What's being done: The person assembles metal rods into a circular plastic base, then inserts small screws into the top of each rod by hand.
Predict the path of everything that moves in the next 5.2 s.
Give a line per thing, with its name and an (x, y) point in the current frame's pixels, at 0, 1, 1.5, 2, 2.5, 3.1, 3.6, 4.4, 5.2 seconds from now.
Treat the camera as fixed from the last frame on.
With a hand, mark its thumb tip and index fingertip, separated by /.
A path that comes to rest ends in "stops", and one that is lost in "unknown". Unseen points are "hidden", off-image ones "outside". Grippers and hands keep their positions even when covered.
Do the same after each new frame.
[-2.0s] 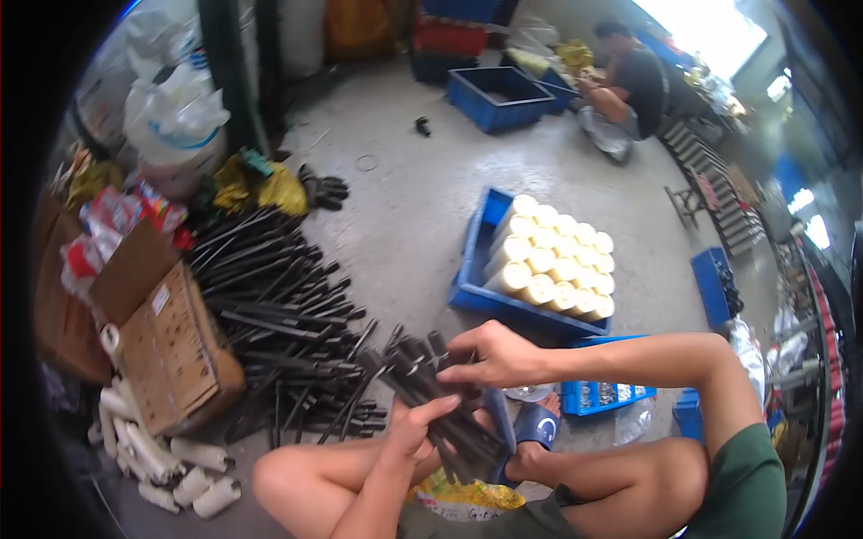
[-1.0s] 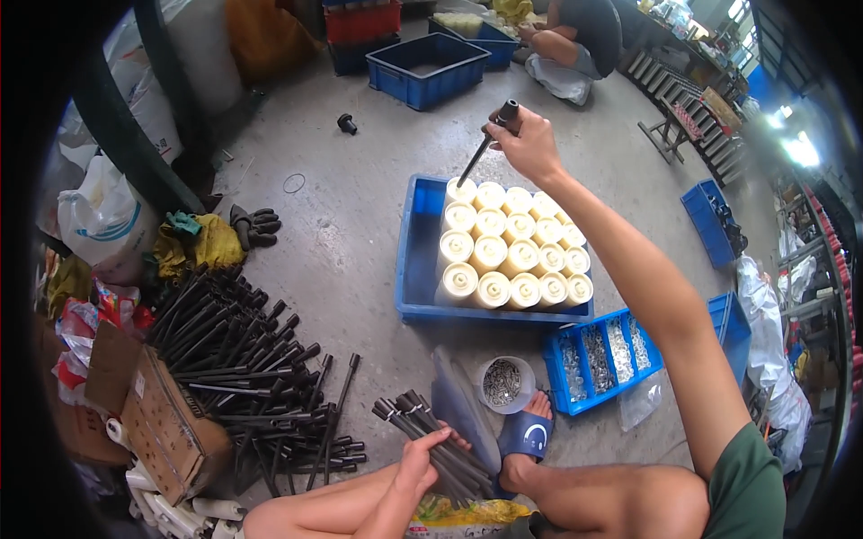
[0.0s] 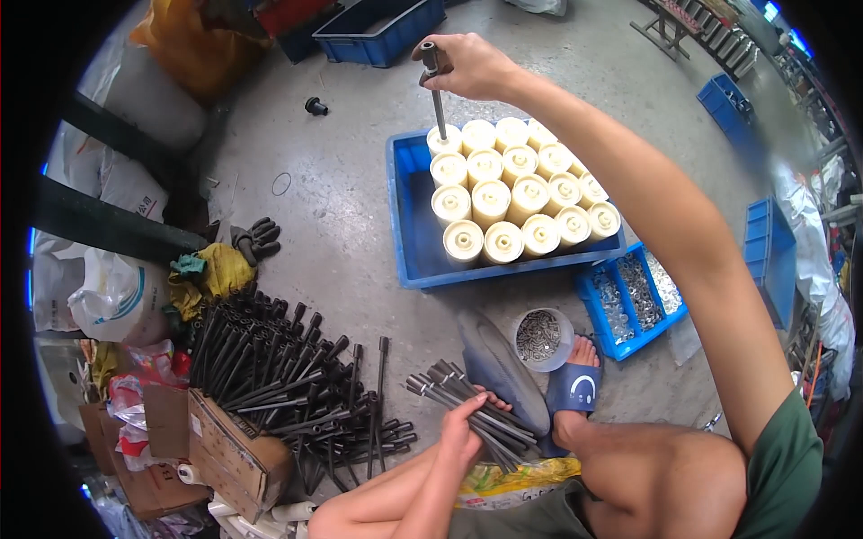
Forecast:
black metal rod: (436, 92) (438, 98) (436, 104) (437, 111) (441, 115) (440, 113) (437, 125) stops
black metal rod: hidden hidden hidden hidden hidden hidden (473, 380) (504, 75) (488, 80)
left hand: (484, 397)/(481, 389) (484, 394)/(481, 387) (484, 395)/(482, 388) (484, 395)/(482, 388) (485, 394)/(483, 388) (488, 392)/(485, 384) (498, 393)/(497, 378) (492, 394)/(489, 382) unknown
right hand: (417, 86)/(423, 59) (422, 79)/(427, 69) (425, 78)/(422, 76) (424, 111)/(447, 93) (433, 107)/(441, 92) (428, 112)/(448, 93) (468, 391)/(480, 371) (505, 47)/(515, 52) (478, 72)/(494, 65)

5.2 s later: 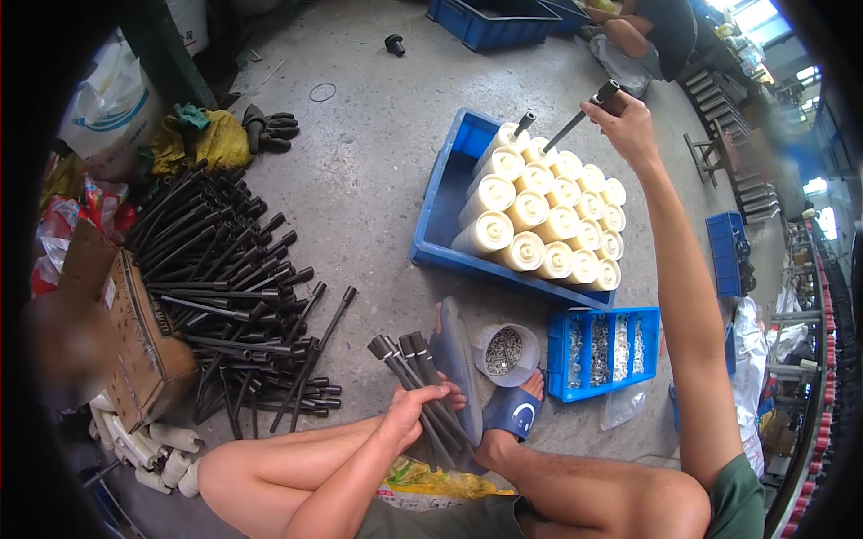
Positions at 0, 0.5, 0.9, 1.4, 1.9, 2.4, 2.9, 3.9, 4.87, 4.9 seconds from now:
black metal rod: (581, 116) (565, 122) (556, 125) (550, 133) (544, 136) stops
black metal rod: hidden hidden hidden hidden hidden (438, 371) (592, 177) (559, 149) (555, 154) (554, 154)
right hand: (581, 105)/(592, 108) (562, 120)/(577, 109) (557, 113)/(572, 96) (542, 119)/(560, 116) (554, 125)/(559, 119) (431, 386)/(441, 359) (617, 163)/(609, 155) (563, 147)/(575, 129) (560, 136)/(573, 133) (562, 136)/(576, 134)

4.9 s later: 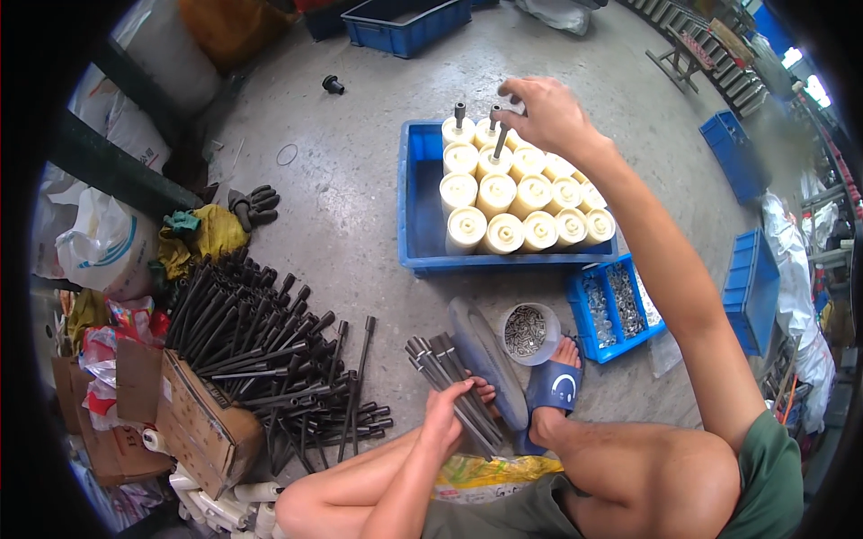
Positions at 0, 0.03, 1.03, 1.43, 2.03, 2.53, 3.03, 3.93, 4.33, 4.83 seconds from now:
black metal rod: (506, 128) (505, 128) (500, 144) stops
black metal rod: hidden hidden hidden hidden hidden (492, 252) (481, 103) (461, 119) stops
right hand: (493, 113)/(507, 103) (497, 111)/(511, 102) (499, 115)/(516, 105) (503, 118)/(512, 105) (449, 299)/(466, 273) (494, 225)/(497, 223) (488, 87)/(492, 83) (455, 121)/(471, 103) (449, 136)/(467, 111) (456, 108)/(461, 100)

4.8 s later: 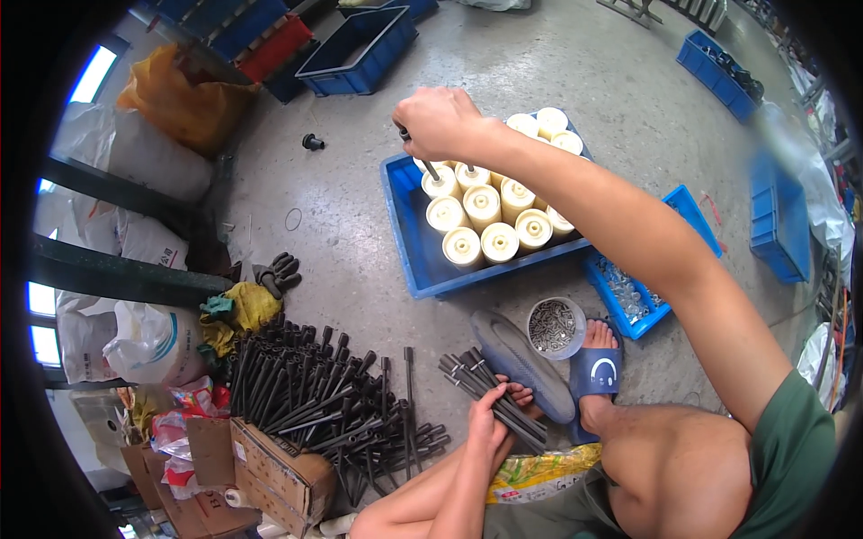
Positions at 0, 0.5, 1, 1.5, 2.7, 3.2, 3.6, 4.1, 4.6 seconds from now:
black metal rod: (419, 152) (427, 166) (424, 168) (433, 169) stops
black metal rod: hidden hidden hidden hidden (504, 166) (485, 149) (469, 150) (470, 152) (472, 181)
right hand: (411, 142)/(414, 131) (409, 154)/(412, 142) (426, 146)/(415, 136) (410, 163)/(416, 140) (515, 149)/(507, 141) (493, 133)/(488, 123) (464, 147)/(462, 113) (469, 151)/(461, 117) (477, 179)/(465, 146)

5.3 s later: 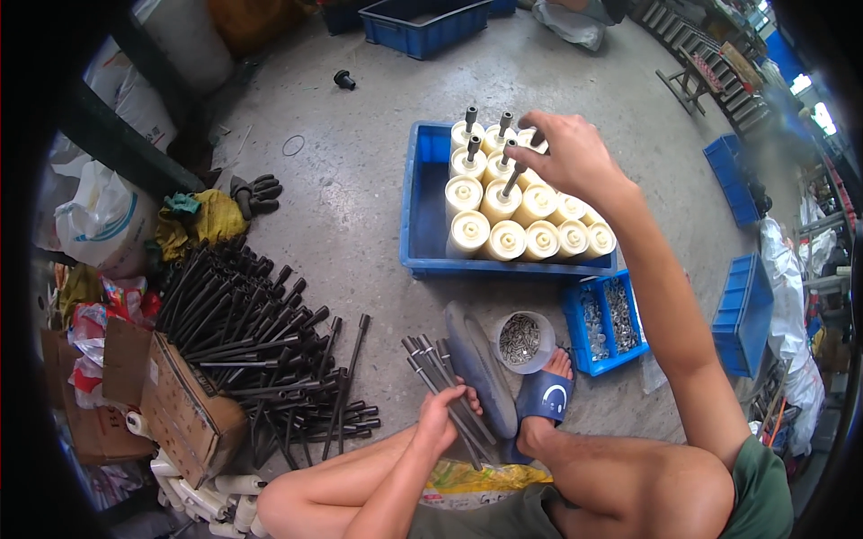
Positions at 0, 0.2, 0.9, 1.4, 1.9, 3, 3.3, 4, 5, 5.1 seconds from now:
black metal rod: (522, 163) (518, 169) (510, 174) (507, 185) stops
black metal rod: hidden hidden hidden hidden (456, 349) (477, 154) (479, 145) (476, 155) (474, 170) (476, 167)
left hand: (461, 388)/(459, 380) (462, 387)/(461, 380) (461, 388)/(460, 380) (465, 387)/(463, 380) (459, 378)/(467, 364) (471, 386)/(465, 388) (473, 386)/(465, 386) (467, 387)/(460, 386) stops
right hand: (510, 154)/(523, 131) (515, 167)/(523, 150) (515, 170)/(523, 162) (522, 177)/(527, 153) (457, 350)/(464, 340) (491, 147)/(479, 138) (477, 140)/(492, 129) (463, 159)/(483, 136) (464, 168)/(457, 166) (456, 167)/(458, 157)

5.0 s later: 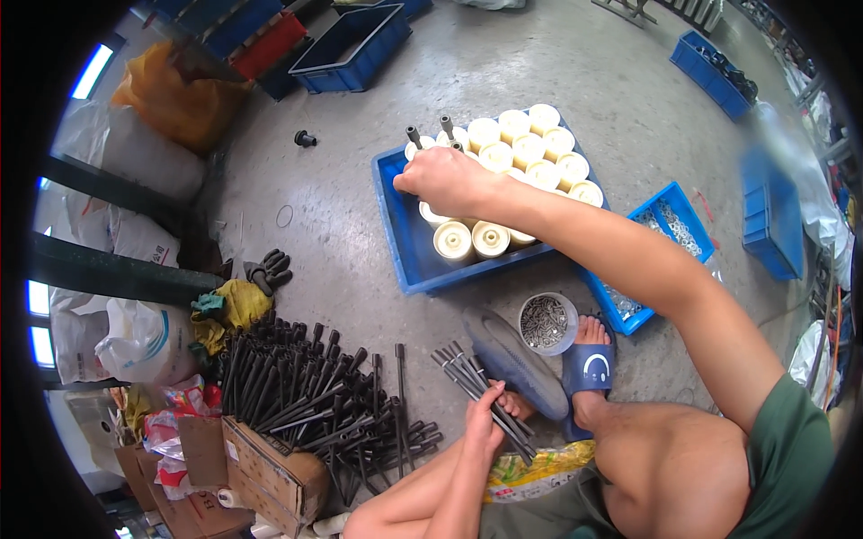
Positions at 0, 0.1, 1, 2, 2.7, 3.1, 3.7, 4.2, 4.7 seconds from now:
bundle of black metal rods: (483, 396) (483, 396) (488, 392) (448, 405) (478, 401) stops
black metal rod: hidden hidden hidden (480, 280) (454, 230) (431, 196) (433, 215) (450, 222) (450, 227)
left hand: (500, 384)/(497, 384) (501, 384)/(498, 384) (507, 381)/(503, 382) (449, 384)/(462, 390) (477, 380)/(485, 382) (477, 382)/(486, 377) (473, 387)/(480, 384) (472, 388)/(478, 386) (477, 384)/(484, 382)
right hand: (423, 188)/(417, 188) (414, 192)/(412, 182) (412, 195)/(445, 168) (480, 234)/(481, 232) (467, 225)/(449, 210) (422, 185)/(422, 148) (432, 219)/(415, 186) (447, 232)/(429, 199) (443, 226)/(447, 215)

